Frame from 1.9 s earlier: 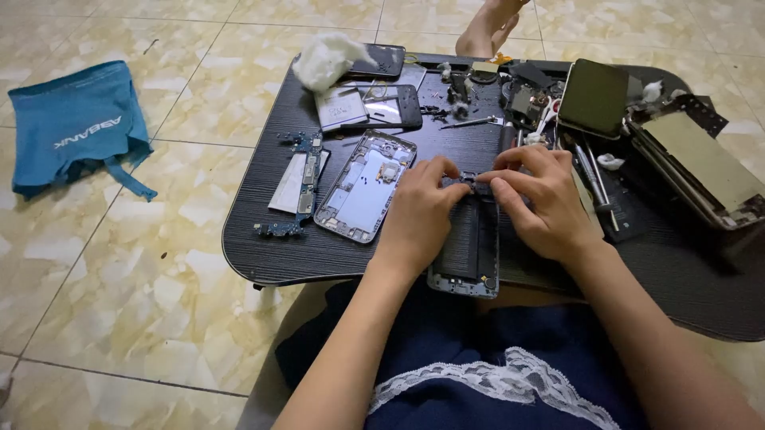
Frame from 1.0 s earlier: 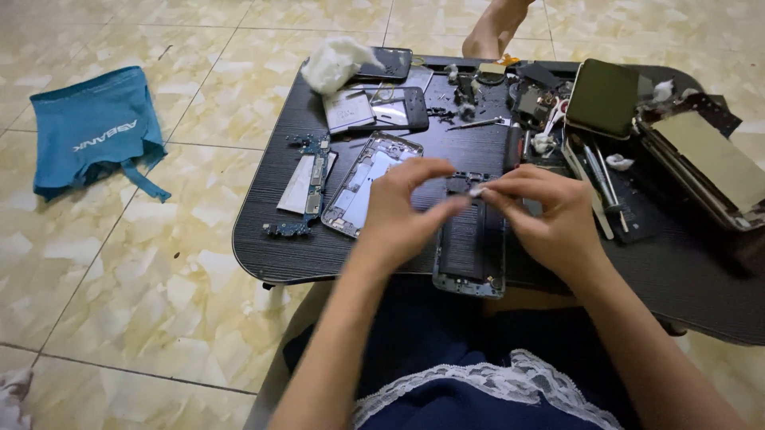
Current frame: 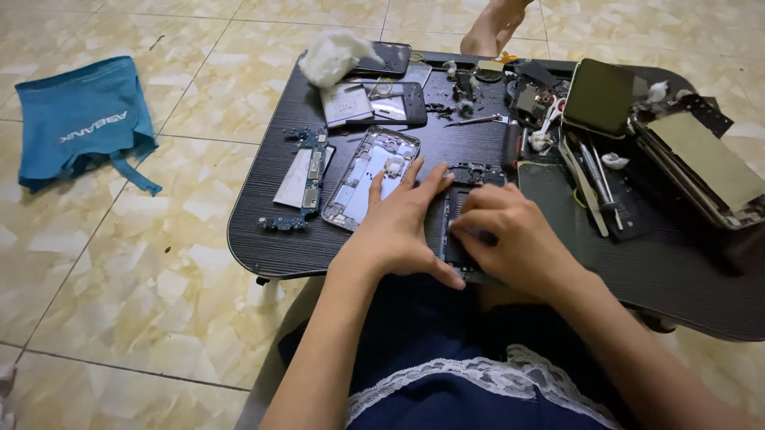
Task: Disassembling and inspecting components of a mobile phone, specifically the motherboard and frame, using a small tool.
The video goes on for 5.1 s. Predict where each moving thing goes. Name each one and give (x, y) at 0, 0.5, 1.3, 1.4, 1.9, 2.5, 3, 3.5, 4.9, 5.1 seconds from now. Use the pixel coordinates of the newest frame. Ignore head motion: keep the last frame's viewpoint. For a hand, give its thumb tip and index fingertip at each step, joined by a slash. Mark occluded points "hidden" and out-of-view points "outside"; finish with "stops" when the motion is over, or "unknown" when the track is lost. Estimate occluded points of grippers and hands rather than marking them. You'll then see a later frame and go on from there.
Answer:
dark phone mid-frame: (475, 225) (474, 226) (476, 224) (476, 223) (477, 223) (467, 220) (466, 223) (449, 205) stops
small white cotton wad: hidden hidden hidden hidden hidden hidden hidden hidden (471, 205) (468, 229)
left hand: (462, 290)/(444, 169) (463, 291)/(443, 170) (462, 290)/(440, 172) (462, 290)/(440, 174) (461, 291)/(441, 174) (450, 278)/(438, 163) (448, 295)/(440, 169) (452, 266)/(423, 163) stops
right hand: (459, 233)/(459, 236) (462, 204)/(464, 202) (474, 247)/(467, 276) (489, 246)/(481, 277) (453, 251)/(460, 257) (445, 242)/(444, 255) (433, 251)/(434, 263) (438, 232)/(441, 245) (480, 214)/(480, 206) (477, 237)/(474, 232)

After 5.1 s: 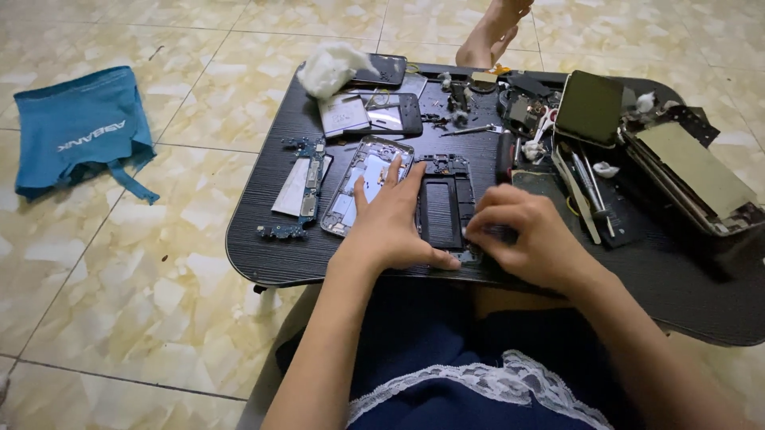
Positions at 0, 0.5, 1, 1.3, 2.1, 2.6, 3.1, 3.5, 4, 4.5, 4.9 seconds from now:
small white cotton wad: (465, 234) (469, 236) (480, 236) (478, 249) hidden hidden hidden hidden hidden hidden (452, 178)
left hand: (453, 266)/(421, 168) (455, 268)/(422, 168) (456, 270)/(424, 169) (457, 271)/(423, 169) (452, 272)/(423, 170) (441, 273)/(417, 167) (439, 267)/(417, 166) (439, 268)/(419, 166) (436, 268)/(418, 168) (434, 267)/(418, 171) (467, 276)/(420, 173)
right hand: (474, 241)/(471, 237) (481, 243)/(482, 240) (490, 246)/(492, 241) (492, 257)/(491, 258) (455, 259)/(458, 260) (483, 251)/(483, 252) (458, 268)/(462, 259) (454, 237)/(455, 239) (429, 215)/(429, 217) (442, 250)/(444, 254) (458, 186)/(462, 180)

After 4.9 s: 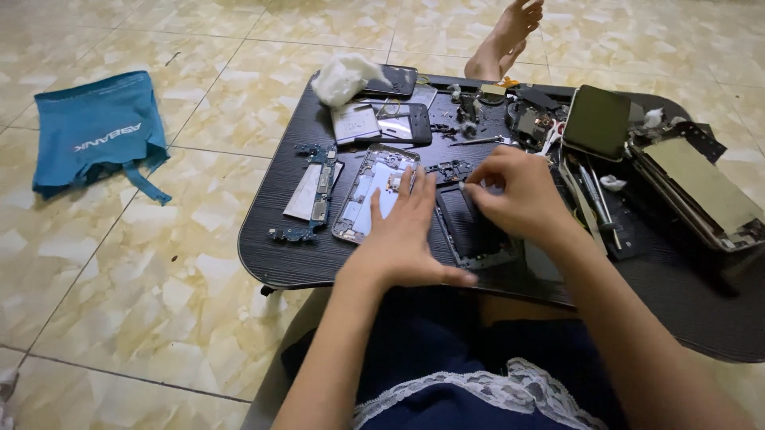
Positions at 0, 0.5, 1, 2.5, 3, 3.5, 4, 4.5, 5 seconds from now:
dark phone mid-frame: (470, 215) (468, 218) (470, 215) (474, 219) (477, 222) (477, 232) (481, 233) (447, 166) (475, 182)
small white cotton wad: (463, 186) (468, 187) (509, 192) (493, 223) (500, 216) (524, 197) (542, 192) (544, 189) (450, 176)
left hand: (478, 283)/(431, 181) (475, 269)/(436, 181) (349, 186)/(363, 169) (506, 283)/(460, 186) (508, 295)/(465, 185) (501, 309)/(485, 223) (485, 300)/(487, 269) (423, 181)/(423, 179) (416, 186)/(434, 176)
right hand: (468, 195)/(473, 188) (474, 194)/(479, 189) (516, 197)/(516, 193) (490, 226)/(498, 221) (502, 218)/(505, 218) (529, 203)/(528, 200) (548, 198)/(547, 195) (548, 199)/(549, 195) (457, 179)/(459, 178)

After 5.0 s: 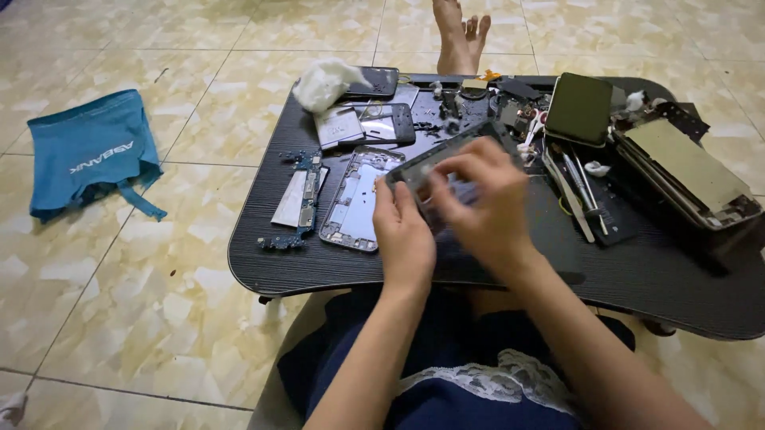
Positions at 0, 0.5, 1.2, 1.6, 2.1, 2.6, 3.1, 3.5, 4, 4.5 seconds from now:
dark phone mid-frame: (454, 176) (454, 179) (376, 164) (375, 166) (420, 174) (446, 187) (457, 195) (457, 198) (466, 202) (461, 188)
small white cotton wad: (427, 172) (425, 176) (540, 156) (520, 160) (473, 158) (472, 152) (502, 151) (475, 157) (469, 163) (456, 183)
left hand: (395, 184)/(413, 173) (394, 193)/(411, 177) (332, 193)/(345, 177) (330, 182)/(319, 169) (368, 196)/(384, 174) (396, 199)/(414, 178) (401, 195)/(423, 175) (401, 198)/(423, 178) (409, 196)/(428, 181) (375, 194)/(415, 181)
right hand: (434, 175)/(436, 173) (426, 185)/(430, 183) (544, 161)/(546, 166) (525, 170)/(528, 163) (477, 165)/(476, 162) (477, 162)/(478, 158) (506, 160)/(507, 157) (476, 165)/(478, 163) (471, 173)/(473, 170) (411, 211)/(410, 214)

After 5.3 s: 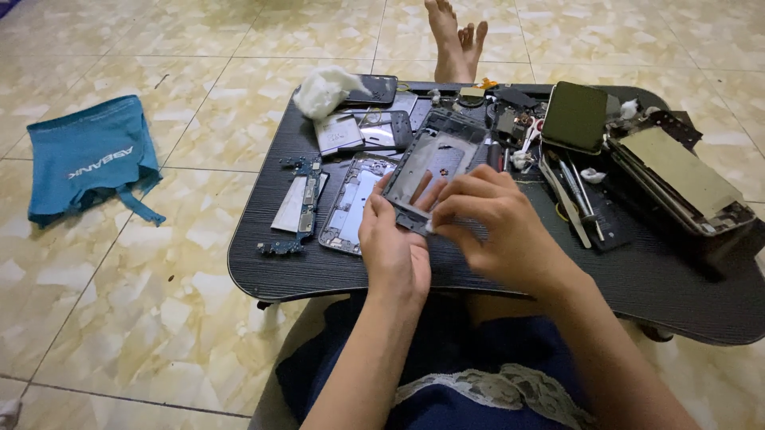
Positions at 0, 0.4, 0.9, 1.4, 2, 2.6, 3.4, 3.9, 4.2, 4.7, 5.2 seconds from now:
dark phone mid-frame: (435, 170) (460, 184) (451, 193) (458, 207) (461, 221) stops
small white cotton wad: (430, 226) (497, 175) (556, 169) (545, 171) (533, 152) (553, 160) hidden hidden hidden hidden hidden
tiny dark and copper phone component: (445, 172) hidden hidden hidden hidden hidden hidden hidden (463, 176) (460, 189) (455, 190)
left hand: (369, 197)/(388, 170) (385, 195)/(411, 173) (454, 209)/(458, 181) (475, 235)/(479, 200) (484, 279)/(490, 245) (499, 267)/(482, 252) (438, 162)/(429, 160) (447, 154)/(439, 151) (456, 179)/(448, 176) (455, 194)/(442, 189) (454, 195)/(451, 187)
right hand: (435, 229)/(436, 231) (502, 183)/(506, 181) (561, 176)/(563, 175) (550, 178)/(551, 175) (542, 156)/(541, 155) (557, 171)/(557, 165) (549, 175)/(546, 171) (525, 168)/(524, 155) (511, 157)/(502, 162) (480, 189)/(485, 168) (483, 196)/(490, 177)

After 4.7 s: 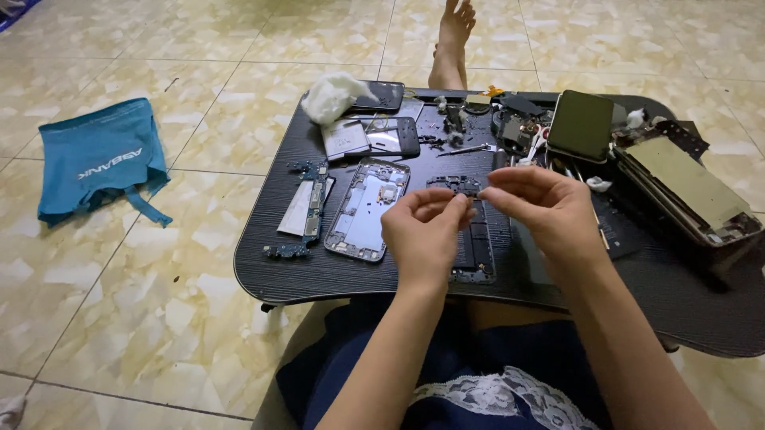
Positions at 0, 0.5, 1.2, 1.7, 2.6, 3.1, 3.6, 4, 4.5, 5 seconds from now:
dark phone mid-frame: (464, 229) (464, 229) (466, 233) (470, 267) stops
tiny dark and copper phone component: (467, 195) (462, 195) (464, 206) (466, 212) stops
left hand: (463, 200)/(450, 194) (461, 200)/(458, 193) (436, 217)/(444, 195) (446, 232)/(457, 233) stops
right hand: (487, 195)/(492, 174) (489, 202)/(496, 183) (499, 205)/(505, 188) (481, 217)/(485, 199) (477, 223)/(479, 206) (481, 221)/(480, 201) (477, 226)/(472, 203) stops

